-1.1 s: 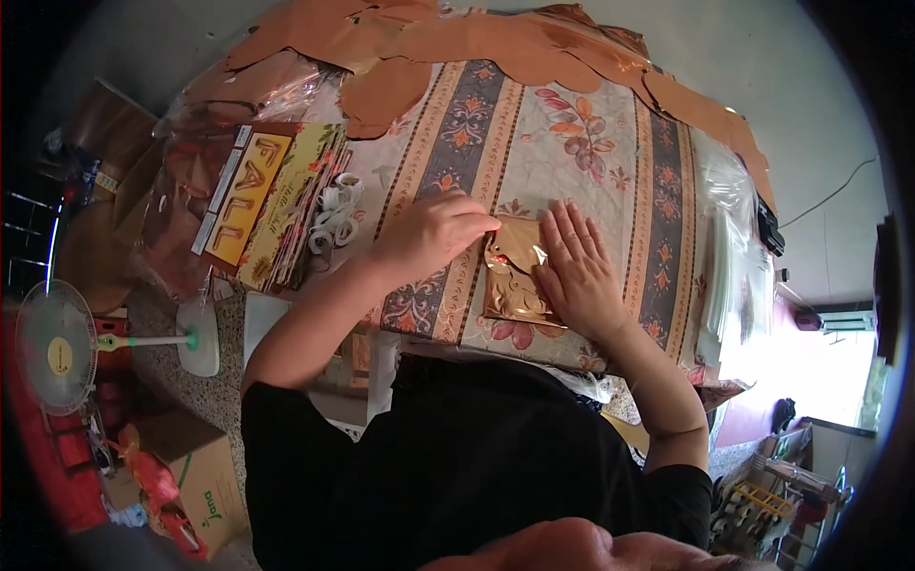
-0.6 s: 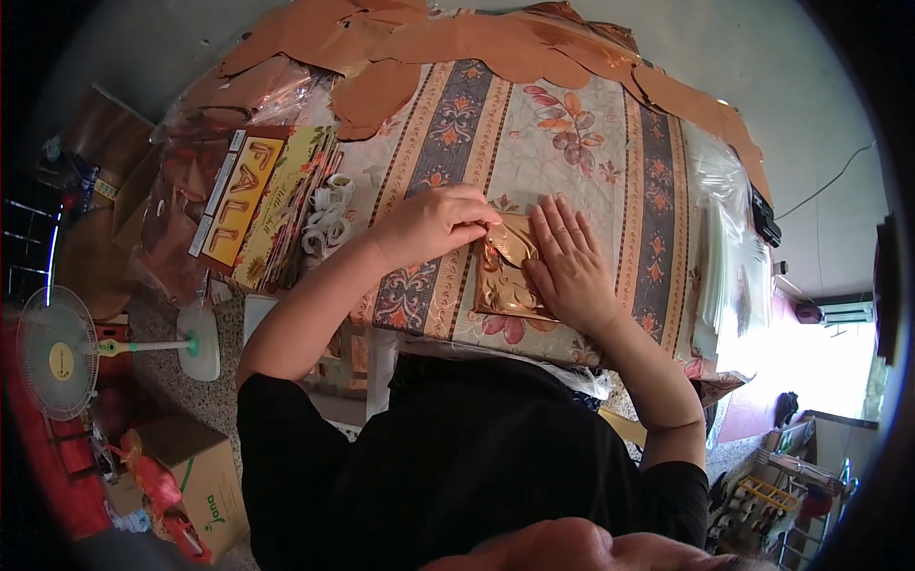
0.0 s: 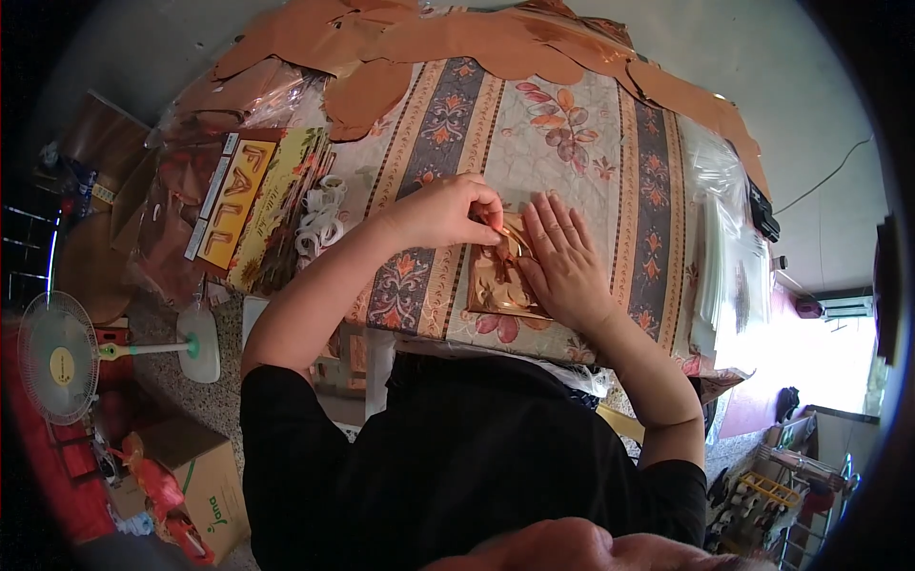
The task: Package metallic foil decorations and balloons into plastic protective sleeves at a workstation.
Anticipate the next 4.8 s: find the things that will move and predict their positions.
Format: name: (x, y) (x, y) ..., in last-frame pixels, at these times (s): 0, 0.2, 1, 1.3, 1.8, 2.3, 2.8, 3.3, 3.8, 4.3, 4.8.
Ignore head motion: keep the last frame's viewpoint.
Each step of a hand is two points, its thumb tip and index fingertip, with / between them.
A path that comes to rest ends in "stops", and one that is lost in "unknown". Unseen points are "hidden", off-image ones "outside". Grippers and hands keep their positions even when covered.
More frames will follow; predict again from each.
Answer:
left hand: (490, 239)/(492, 228) (486, 235)/(488, 228) (475, 232)/(478, 222) (485, 235)/(483, 227) (479, 239)/(486, 225) (472, 262)/(483, 247) (471, 291)/(490, 254) (466, 240)/(482, 227) (469, 241)/(487, 232) (470, 242)/(486, 233) (476, 240)/(489, 234)

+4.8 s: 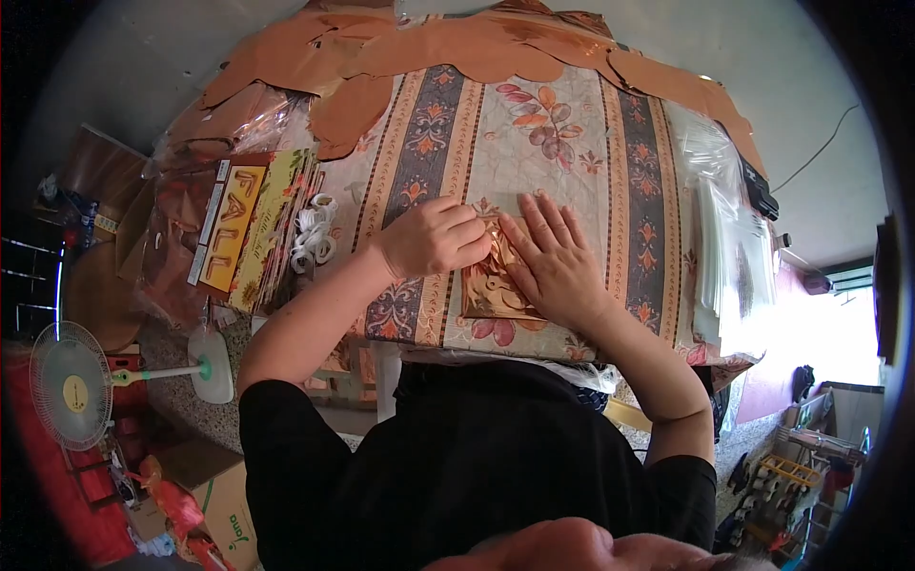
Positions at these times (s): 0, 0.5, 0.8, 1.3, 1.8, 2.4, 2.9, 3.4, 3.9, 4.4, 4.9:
folded gold foil balloon: (510, 267) (511, 267) (512, 267) (511, 268) (511, 268) (510, 269) (511, 272) (510, 273) (516, 289) (506, 315) (511, 219)
left hand: (469, 245)/(480, 238) (458, 257)/(475, 245) (456, 254)/(473, 243) (463, 251)/(476, 238) (460, 248)/(471, 237) (488, 249)/(483, 231) (491, 261)/(505, 208) (464, 285)/(494, 238) (462, 328)/(483, 261) (450, 342)/(473, 291) (469, 261)/(474, 249)

